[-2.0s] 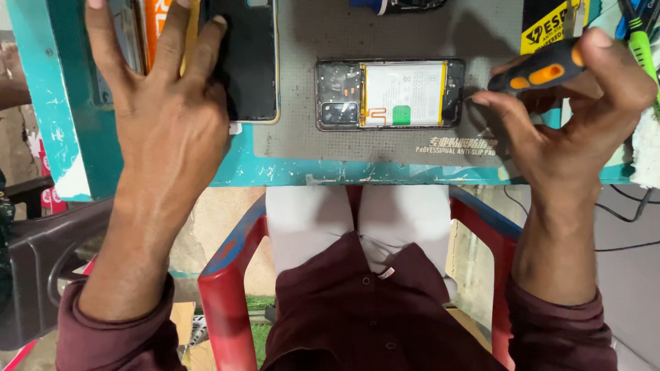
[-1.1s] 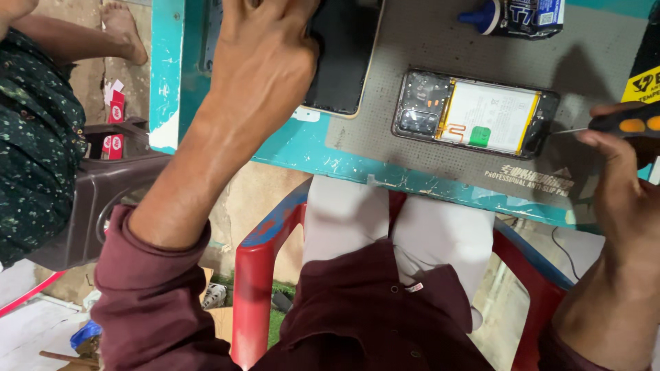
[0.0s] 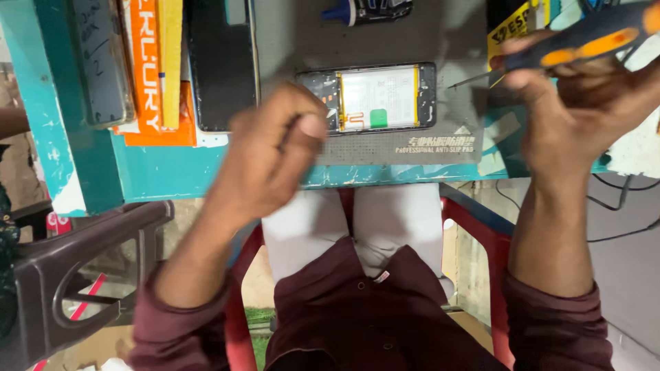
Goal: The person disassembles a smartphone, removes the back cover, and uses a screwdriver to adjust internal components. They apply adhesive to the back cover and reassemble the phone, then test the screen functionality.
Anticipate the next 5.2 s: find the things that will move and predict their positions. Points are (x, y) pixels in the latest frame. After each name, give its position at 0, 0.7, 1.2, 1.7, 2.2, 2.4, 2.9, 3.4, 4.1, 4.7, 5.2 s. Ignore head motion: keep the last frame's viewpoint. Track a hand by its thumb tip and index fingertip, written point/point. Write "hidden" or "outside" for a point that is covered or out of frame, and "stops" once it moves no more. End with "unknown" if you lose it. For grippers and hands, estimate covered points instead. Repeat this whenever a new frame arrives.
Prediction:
black and orange screwdriver: (562, 52) (560, 57) (528, 129) (505, 139) (488, 85) (485, 85) (493, 71) (483, 74) (472, 90) (474, 81) (494, 70)
left hand: (321, 119)/(312, 122) (402, 104)/(406, 93) (408, 105)/(407, 93) (412, 108)/(411, 99) (394, 106)/(418, 100) (391, 108)/(420, 100) (360, 105)/(387, 88) (284, 143)/(305, 124) (283, 145)/(299, 127) (279, 141)/(296, 124) (178, 112)/(182, 88)
right hand: (513, 66)/(637, 18) (512, 80)/(648, 30) (515, 128)/(603, 116) (536, 142)/(503, 94) (466, 98)/(522, 57) (467, 98)/(521, 56) (436, 94)/(548, 38) (436, 100)/(521, 42) (440, 119)/(506, 63) (438, 105)/(516, 46) (452, 108)/(529, 46)

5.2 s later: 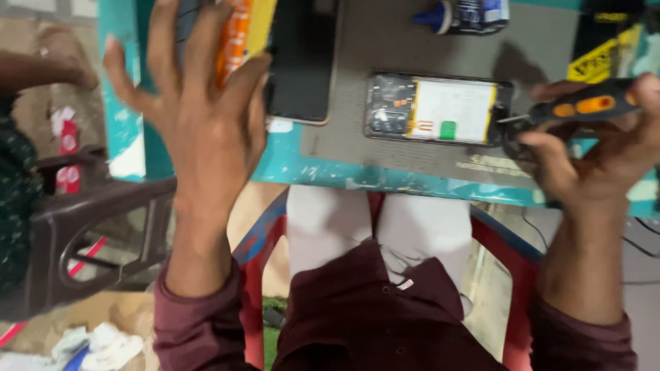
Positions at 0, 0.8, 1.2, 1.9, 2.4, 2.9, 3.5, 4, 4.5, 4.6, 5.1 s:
black and orange screwdriver: (575, 106) (561, 102) (562, 93) (545, 93) (560, 87) (547, 93) (527, 107) (527, 105) (610, 149) (616, 156) (615, 160)
left hand: (256, 97)/(267, 75) (268, 73)/(268, 67) (278, 69)/(281, 51) (304, 94)/(305, 84) (391, 128)/(388, 124) (395, 128)/(398, 125) (424, 118)/(433, 122) (447, 105)/(455, 100) (458, 121)/(468, 115) (463, 120)/(472, 116) (467, 125)/(476, 124)
right hand: (516, 136)/(628, 89) (509, 116)/(622, 75) (507, 107)/(629, 59) (505, 117)/(589, 69) (509, 111)/(615, 56) (509, 127)/(583, 65) (501, 114)/(564, 81) (499, 119)/(566, 79) (546, 142)/outside (545, 148)/outside (537, 150)/outside

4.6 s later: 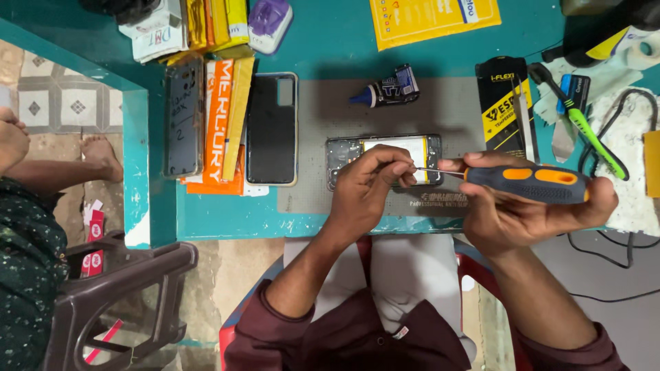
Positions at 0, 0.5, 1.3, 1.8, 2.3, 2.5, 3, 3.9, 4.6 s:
black and orange screwdriver: (516, 180) (514, 184) (574, 168) (536, 167) (487, 177) (479, 179) (470, 183) (469, 183) (484, 172)
left hand: (401, 167)/(408, 163) (404, 171)/(413, 169) (440, 170)/(440, 163) (439, 185)/(440, 175) (412, 192)/(431, 189) (414, 193)/(431, 182) (403, 187)/(426, 179) (341, 183)/(331, 154) (349, 195)/(341, 165)
right hand: (468, 181)/(589, 189) (463, 183)/(589, 188) (513, 170)/(649, 175) (499, 173)/(585, 155) (472, 184)/(513, 155) (466, 185)/(499, 157) (438, 192)/(487, 164) (460, 196)/(488, 162) (446, 193)/(510, 151)

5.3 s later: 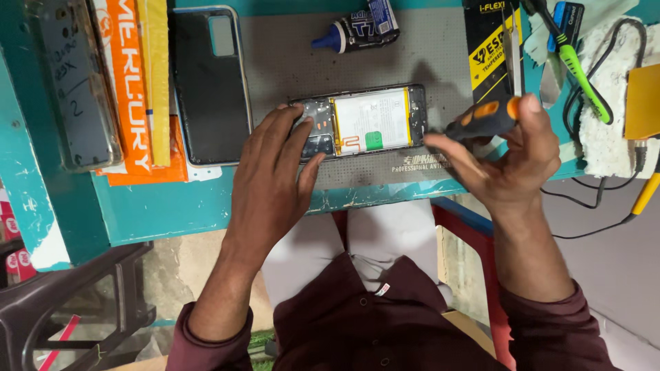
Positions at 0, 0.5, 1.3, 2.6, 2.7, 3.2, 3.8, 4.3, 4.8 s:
black and orange screwdriver: (480, 122) (479, 130) (473, 133) (471, 135) (479, 127) (465, 136) (516, 72) (455, 66) (455, 66)
left hand: (321, 160)/(307, 122) (322, 158)/(308, 122) (323, 157)/(308, 122) (327, 155)/(305, 115) (332, 161)/(302, 110) (333, 161)/(292, 98) (337, 171)/(282, 99) (330, 163)/(285, 96) (270, 155)/(244, 132)
right hand: (425, 143)/(524, 100) (435, 157)/(513, 112) (437, 155)/(514, 112) (444, 152)/(495, 112) (452, 135)/(514, 107) (440, 133)/(499, 117) (497, 102)/(550, 8) (445, 81)/(484, 28) (364, 3)/outside

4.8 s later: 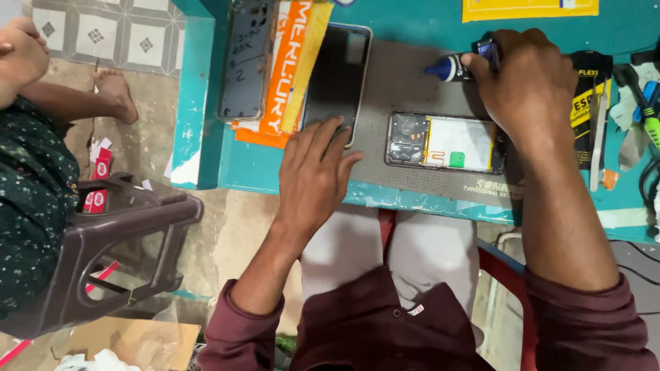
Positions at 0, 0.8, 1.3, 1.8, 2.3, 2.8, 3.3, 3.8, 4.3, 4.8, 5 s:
blue phone case with cream rim: (336, 82) (381, 74) (392, 87) (402, 83) (347, 125) (350, 119) (338, 115) (342, 123) (344, 121) (344, 123) (350, 125)
black phone back cover: (336, 85) (380, 76) (390, 89) (399, 86) hidden hidden hidden hidden hidden hidden hidden
left hand: (357, 156)/(345, 132) (361, 155)/(358, 136) (344, 130)/(344, 104) (342, 133)/(335, 110) (337, 138)/(303, 73) (346, 142)/(325, 84) (375, 163)/(310, 71) (363, 156)/(325, 77) (363, 152)/(328, 77) (367, 148)/(332, 84) (364, 149)/(333, 87)
right hand: (465, 60)/(497, 48) (395, 103)/(391, 86) (403, 131)/(399, 101) (402, 116)/(395, 98) (395, 123)/(360, 102) (401, 112)/(373, 96) (371, 134)/(358, 117) (366, 146)/(347, 133) (381, 143)/(347, 135) (368, 151)/(348, 136) (386, 143)/(358, 131)

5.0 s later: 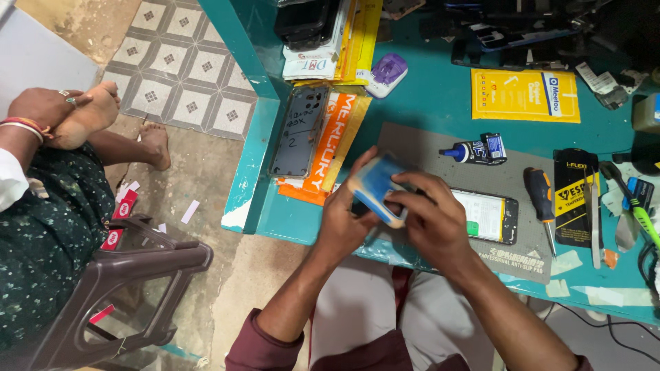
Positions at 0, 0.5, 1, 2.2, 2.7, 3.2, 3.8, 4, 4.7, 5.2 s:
blue phone case with cream rim: (384, 190) (419, 168) (424, 150) (431, 143) (419, 149) (427, 148) (395, 126) stops
black phone back cover: hidden hidden (419, 155) (424, 146) (412, 152) (388, 132) (358, 153) (357, 163) (405, 158) (448, 155)
glue tube with blue cap: (476, 151) (476, 151) (476, 151) (476, 151) (476, 151) (476, 151) (476, 151) (476, 151) (476, 151) (571, 118)
left hand: (393, 210)/(373, 159) (362, 168)/(381, 153) (386, 155)/(388, 142) (397, 146)/(400, 131) (401, 134)/(400, 129) (366, 115)/(366, 111) (332, 147)/(327, 142) (332, 160)/(324, 147) (389, 168)/(359, 132) (434, 165)/(413, 128)
right hand: (411, 207)/(393, 194) (423, 181)/(420, 169) (432, 174)/(437, 156) (436, 155)/(441, 140) (435, 150)/(429, 137) (443, 148)/(435, 135) (431, 108)/(438, 91) (454, 233)/(448, 166) (486, 157)/(514, 134) (586, 121)/(583, 107)

